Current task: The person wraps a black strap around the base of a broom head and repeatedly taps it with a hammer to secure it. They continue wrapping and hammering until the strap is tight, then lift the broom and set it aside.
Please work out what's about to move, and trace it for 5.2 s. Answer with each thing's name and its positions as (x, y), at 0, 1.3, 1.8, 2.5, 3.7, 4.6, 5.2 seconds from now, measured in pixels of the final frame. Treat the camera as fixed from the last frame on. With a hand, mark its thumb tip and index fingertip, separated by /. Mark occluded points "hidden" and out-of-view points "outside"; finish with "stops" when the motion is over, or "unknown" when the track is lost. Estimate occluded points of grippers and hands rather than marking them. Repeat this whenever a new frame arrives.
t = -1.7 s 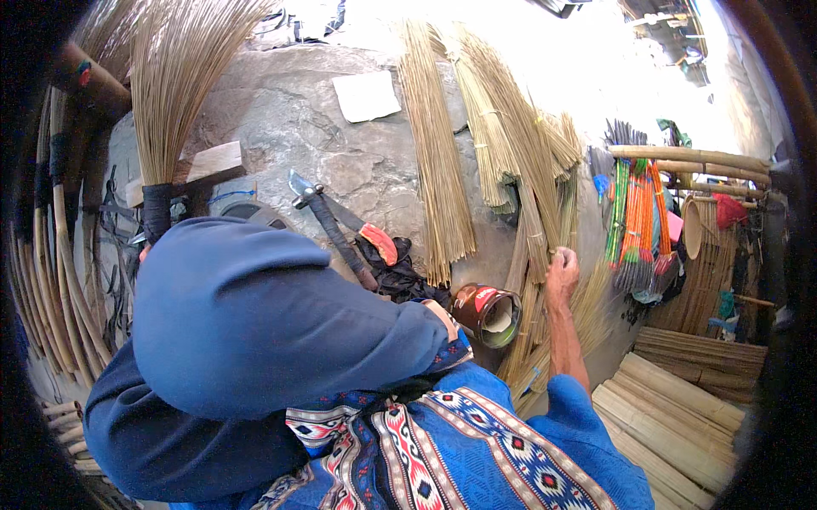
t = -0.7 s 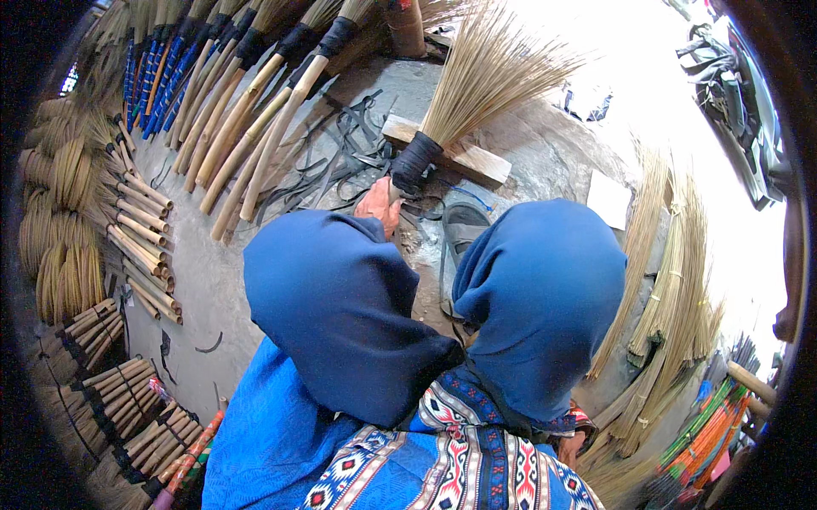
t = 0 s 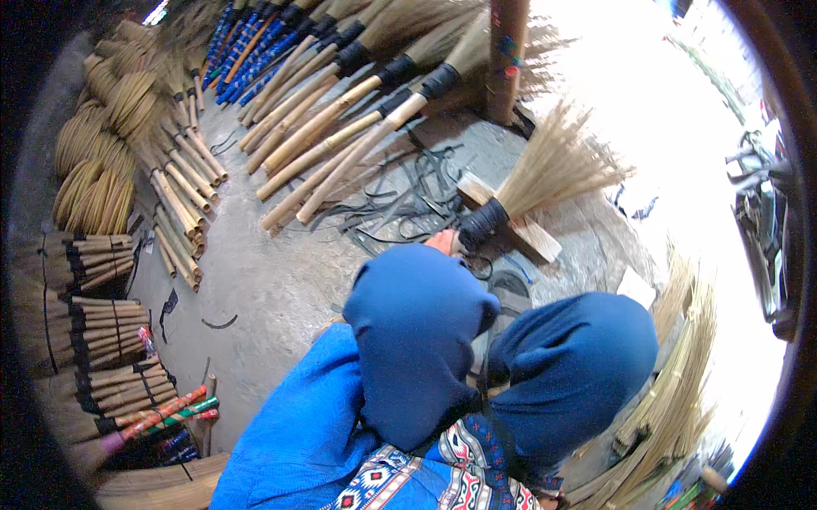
straw broom with bamboo handle: (502, 204) (502, 204) (491, 201) (485, 208) (515, 198) stops
black rubber strap: (481, 224) (482, 226) (468, 221) (464, 227) (495, 217) stops
left hand: (457, 254)/(452, 233) (455, 254)/(454, 236) (441, 253)/(441, 231) (440, 257)/(439, 235) (465, 250)/(466, 226) (472, 250)/(460, 235) (471, 245)/(465, 226)
right hand: (550, 432)/(548, 436) (573, 475)/(570, 478) (618, 416)/(618, 412) (635, 303)/(633, 303) (487, 232)/(492, 232) (497, 257)/(495, 271) (488, 245)/(492, 251)

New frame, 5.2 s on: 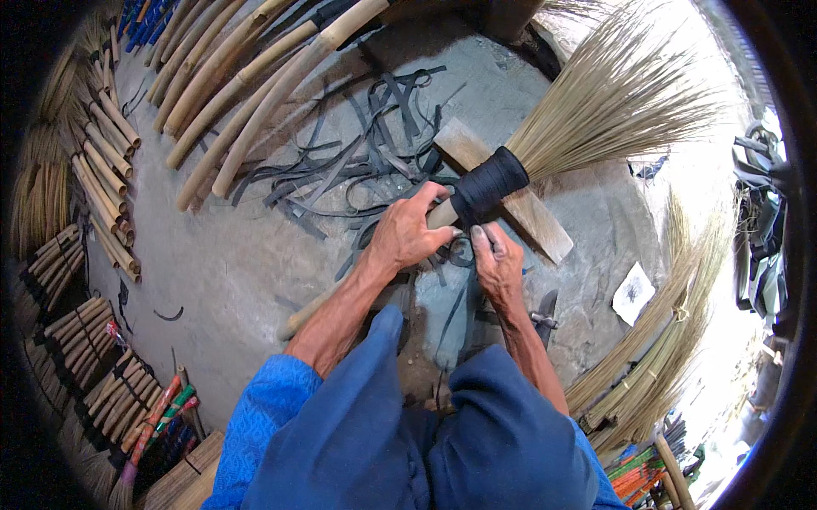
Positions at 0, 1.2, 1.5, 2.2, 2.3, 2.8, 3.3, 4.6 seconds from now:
left hand: (451, 230)/(443, 198) (442, 192)/(437, 225) (445, 190)/(440, 219) (451, 190)/(443, 202) (449, 188)/(448, 210) (454, 185)/(446, 204) (462, 196)/(457, 202) (457, 189)/(456, 198)
right hand: (475, 229)/(479, 234) (473, 225)/(482, 242) (471, 221)/(479, 238) (471, 219)/(471, 237) (471, 218)/(470, 237) (474, 211)/(470, 231) (479, 214)/(473, 233) (482, 224)/(481, 238)

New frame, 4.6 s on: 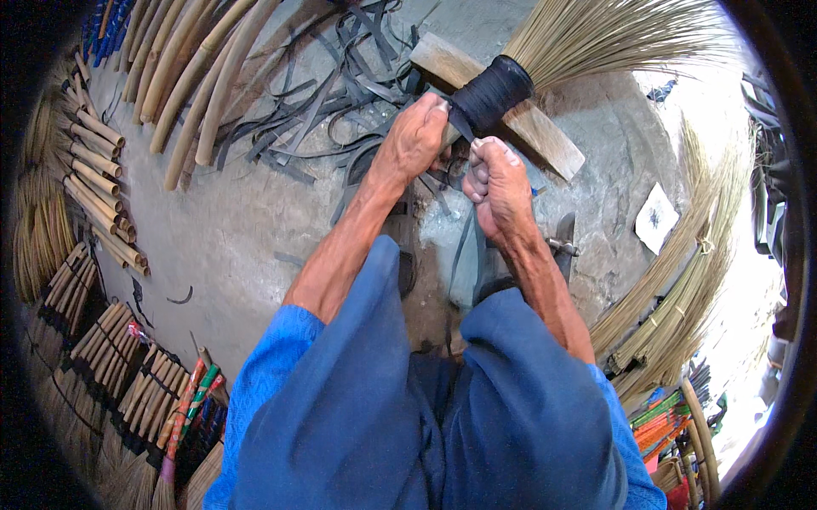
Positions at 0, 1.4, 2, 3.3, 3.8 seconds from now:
straw broom with bamboo handle: (520, 71) (517, 62) (501, 62) (506, 60) (515, 65)
left hand: (445, 105)/(447, 117) (458, 112)/(443, 113) (448, 110)/(433, 113) (451, 114)/(440, 115) (460, 115)/(442, 115)
right hand: (478, 139)/(479, 155) (530, 178)/(526, 192) (654, 230)/(656, 228) (621, 198)/(618, 197) (488, 139)/(492, 132)

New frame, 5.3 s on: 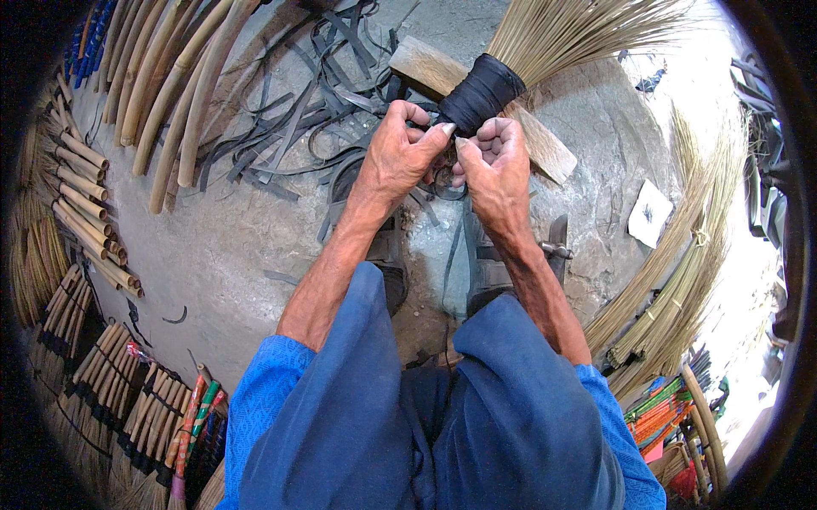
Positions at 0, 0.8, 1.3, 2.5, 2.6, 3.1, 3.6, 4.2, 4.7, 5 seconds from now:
black rubber strap: (477, 97) (482, 99) (490, 80) (477, 96) stops
hammer with black-wrapped handle: (555, 266) (555, 266) hidden (557, 271) (562, 274) (509, 200) (487, 168) (471, 176) (511, 181) (526, 178)
left hand: (451, 127)/(427, 121) (452, 148)/(452, 126) (449, 139)/(445, 122) (455, 135)/(446, 127) (455, 135)/(446, 127) (454, 133)/(445, 123) (451, 131)/(444, 122) (449, 130)/(443, 120) (450, 143)/(426, 121) (447, 143)/(425, 122)
right hand: (459, 141)/(476, 132) (463, 143)/(483, 132) (453, 130)/(457, 108) (549, 281)/(563, 274) (555, 281)/(569, 274) (499, 195)/(511, 173) (488, 177)/(502, 158) (479, 179)/(492, 158) (487, 181)/(502, 156) (518, 194)/(525, 170)

